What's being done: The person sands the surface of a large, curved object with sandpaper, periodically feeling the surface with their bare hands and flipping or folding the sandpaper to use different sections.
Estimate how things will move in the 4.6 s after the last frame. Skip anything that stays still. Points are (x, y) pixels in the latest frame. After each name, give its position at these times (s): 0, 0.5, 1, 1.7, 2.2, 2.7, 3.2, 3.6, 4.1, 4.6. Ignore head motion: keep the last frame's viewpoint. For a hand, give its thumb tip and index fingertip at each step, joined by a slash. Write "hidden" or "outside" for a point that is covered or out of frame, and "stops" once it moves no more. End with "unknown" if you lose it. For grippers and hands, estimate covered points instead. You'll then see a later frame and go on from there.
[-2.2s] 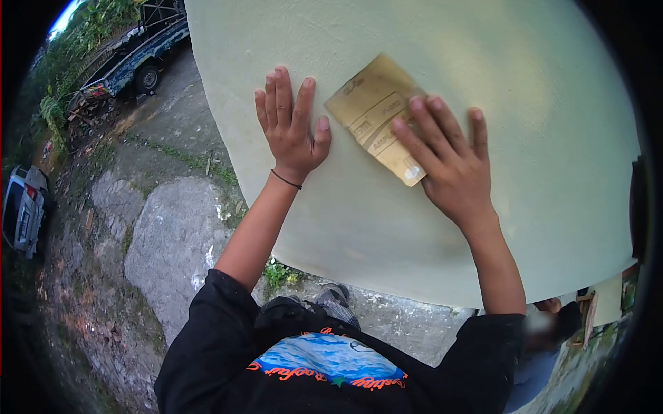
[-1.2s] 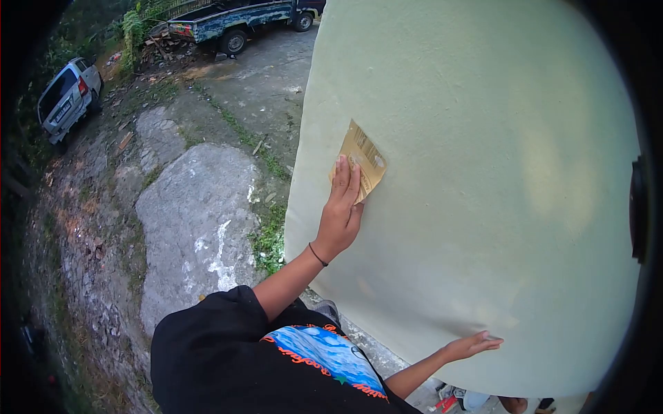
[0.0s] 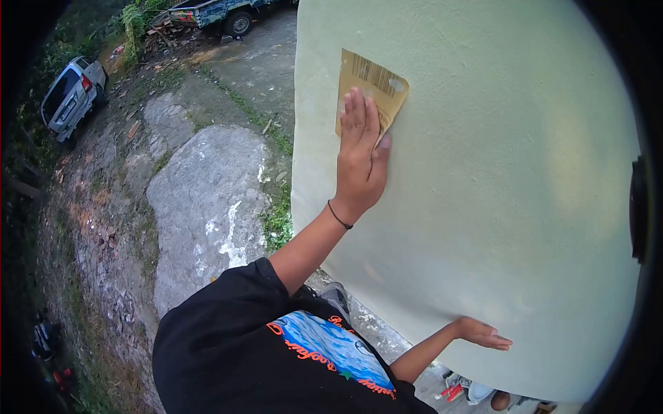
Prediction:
tan and gray sandpaper sheet: (368, 99) (383, 92) (397, 115) (389, 48) (388, 90) (374, 76) (361, 62) (360, 147) (361, 166) (379, 176)
left hand: (385, 138)/(373, 97) (404, 133)/(400, 89) (410, 162)/(415, 120) (410, 95)/(412, 51) (396, 96)/(390, 56) (402, 35)/outside (383, 105)/(383, 67) (374, 178)/(378, 149) (372, 195)/(376, 167) (386, 201)/(392, 174)

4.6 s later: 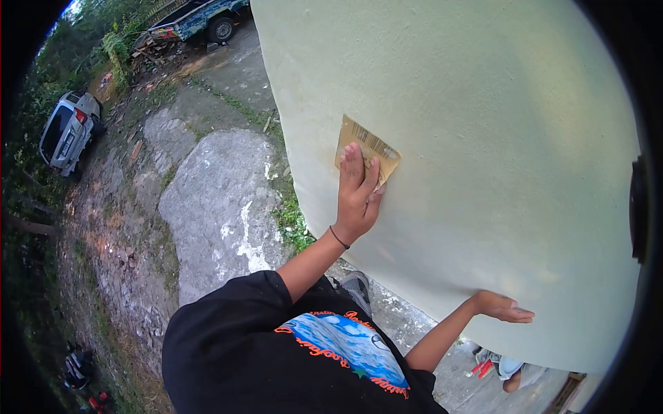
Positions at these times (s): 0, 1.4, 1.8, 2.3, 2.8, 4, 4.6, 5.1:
tan and gray sandpaper sheet: (366, 154) (326, 23) (322, 90) (337, 114) (355, 153) (318, 85) (331, 74) (334, 94)
left hand: (378, 179)/(379, 150) (353, 63)/(339, 24) (346, 119)/(330, 88) (353, 141)/(346, 111) (367, 176)/(364, 149) (342, 108)/(324, 78) (356, 101)/(338, 64) (353, 115)/(338, 81)

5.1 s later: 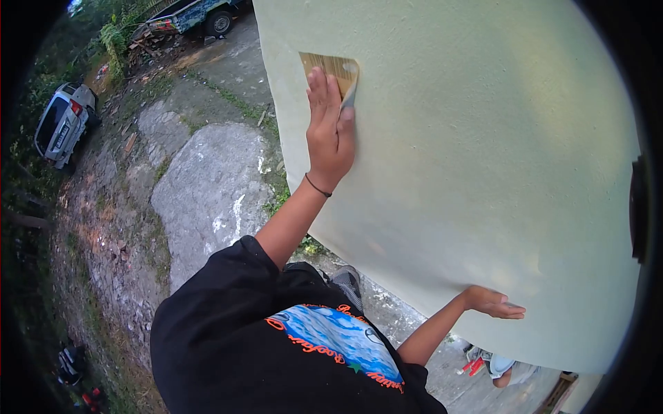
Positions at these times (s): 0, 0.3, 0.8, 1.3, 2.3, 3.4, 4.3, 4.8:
tan and gray sandpaper sheet: (330, 87) (350, 143) (336, 111) (335, 86) (307, 49) (323, 40) (396, 28) outside
left hand: (349, 109)/(335, 74) (359, 170)/(354, 142) (357, 140)/(345, 109) (358, 118)/(343, 84) (336, 78)/(318, 44) (349, 70)/(330, 33) (412, 67)/(404, 16) (410, 9)/outside

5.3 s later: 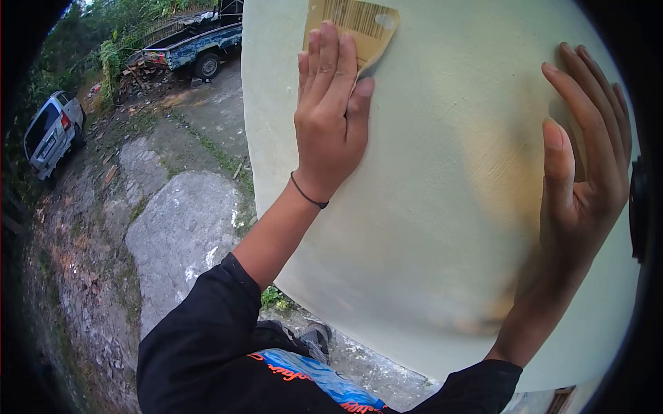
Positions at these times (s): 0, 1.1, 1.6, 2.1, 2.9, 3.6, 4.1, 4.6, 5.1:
tan and gray sandpaper sheet: (347, 43) (364, 116) (374, 226) (355, 219) (362, 231) (356, 166) (321, 121) (321, 119) (310, 71)
left hand: (368, 83)/(352, 36) (383, 160)/(373, 112) (354, 248)/(376, 228) (313, 225)/(349, 213) (335, 238)/(351, 221) (379, 207)/(369, 171) (344, 154)/(330, 114) (339, 139)/(326, 101) (333, 99)/(314, 60)
right hand: (556, 120)/(549, 77) (563, 134)/(554, 87) (559, 125)/(554, 85) (561, 129)/(557, 91) (563, 133)/(559, 94) (563, 139)/(557, 94) unknown

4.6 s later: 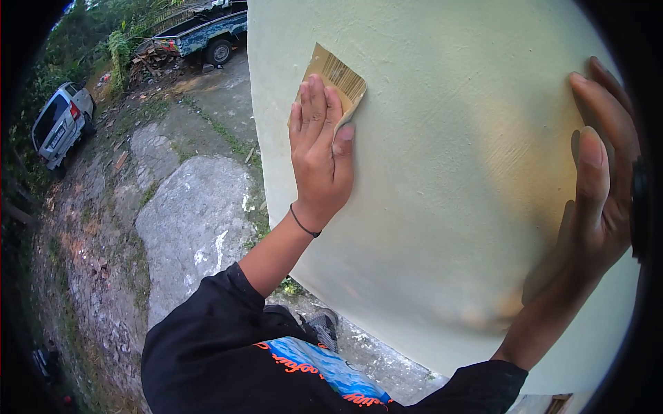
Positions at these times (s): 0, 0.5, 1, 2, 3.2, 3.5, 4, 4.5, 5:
tan and gray sandpaper sheet: (328, 97) (316, 48) (331, 30) (410, 71) (389, 191) (425, 91) (380, 79) (385, 87) (364, 131)
left hand: (347, 118)/(334, 79) (341, 76)/(321, 36) (360, 69)/(344, 24) (436, 121)/(433, 64) (401, 215)/(404, 175) (441, 143)/(438, 87) (401, 124)/(391, 72) (408, 131)/(398, 79) (382, 164)/(369, 116)
right hand: (583, 125)/(576, 79) (581, 125)/(576, 83) (579, 126)/(575, 82) (586, 126)/(576, 82) (582, 137)/(575, 88) (577, 138)/(571, 90) (575, 140)/(568, 94) (574, 139)/(567, 90) (571, 134)/(566, 89)

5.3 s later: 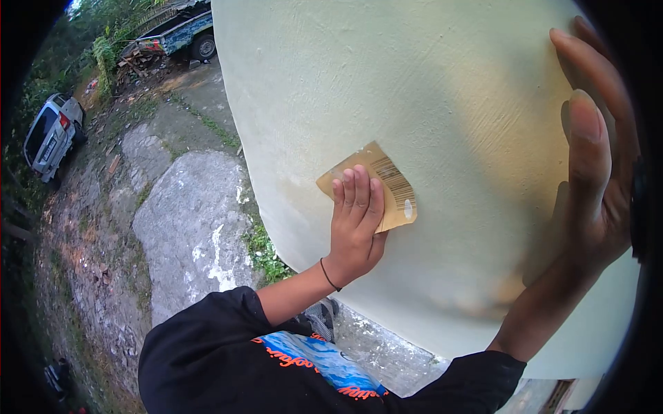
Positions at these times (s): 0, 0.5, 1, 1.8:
tan and gray sandpaper sheet: (369, 188) (380, 176) (389, 168) (333, 35)
left hand: (381, 213)/(379, 172) (386, 202)/(389, 159) (400, 202)/(408, 156) (375, 77)/(351, 18)
right hand: (569, 95)/(557, 44) (572, 105)/(555, 53) (576, 106)/(558, 56) (573, 100)/(558, 52)

